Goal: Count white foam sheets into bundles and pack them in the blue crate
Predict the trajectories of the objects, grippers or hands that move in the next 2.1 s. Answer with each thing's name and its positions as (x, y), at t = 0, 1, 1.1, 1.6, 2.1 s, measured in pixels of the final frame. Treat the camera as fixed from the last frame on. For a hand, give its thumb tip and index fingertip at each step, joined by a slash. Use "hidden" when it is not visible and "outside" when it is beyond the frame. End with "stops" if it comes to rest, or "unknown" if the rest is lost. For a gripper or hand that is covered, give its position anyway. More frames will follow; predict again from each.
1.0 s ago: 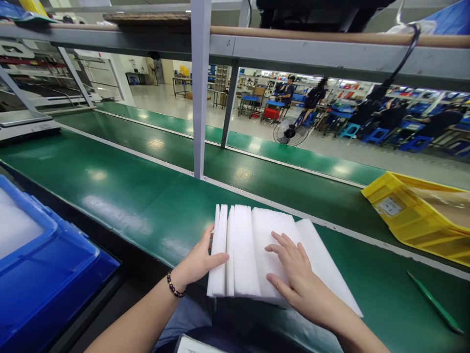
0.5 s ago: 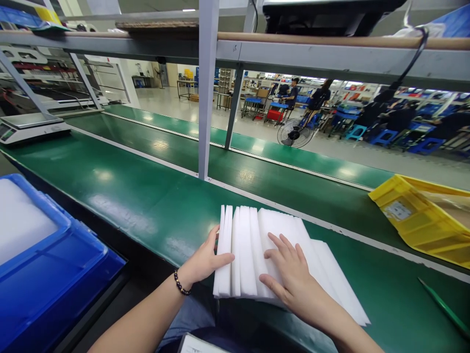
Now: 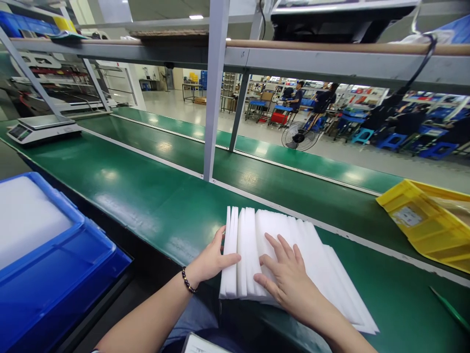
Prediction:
stack of white foam sheets: (285, 259) (283, 262) (283, 262) (284, 263) (292, 270)
left hand: (240, 256)/(231, 225) (239, 255)/(231, 225) (239, 255)/(232, 226) (239, 251)/(232, 226) (243, 247)/(233, 229)
right hand: (256, 273)/(260, 267) (253, 271)/(247, 249) (254, 271)/(245, 251) (232, 270)/(242, 259) (378, 263)/(367, 280)

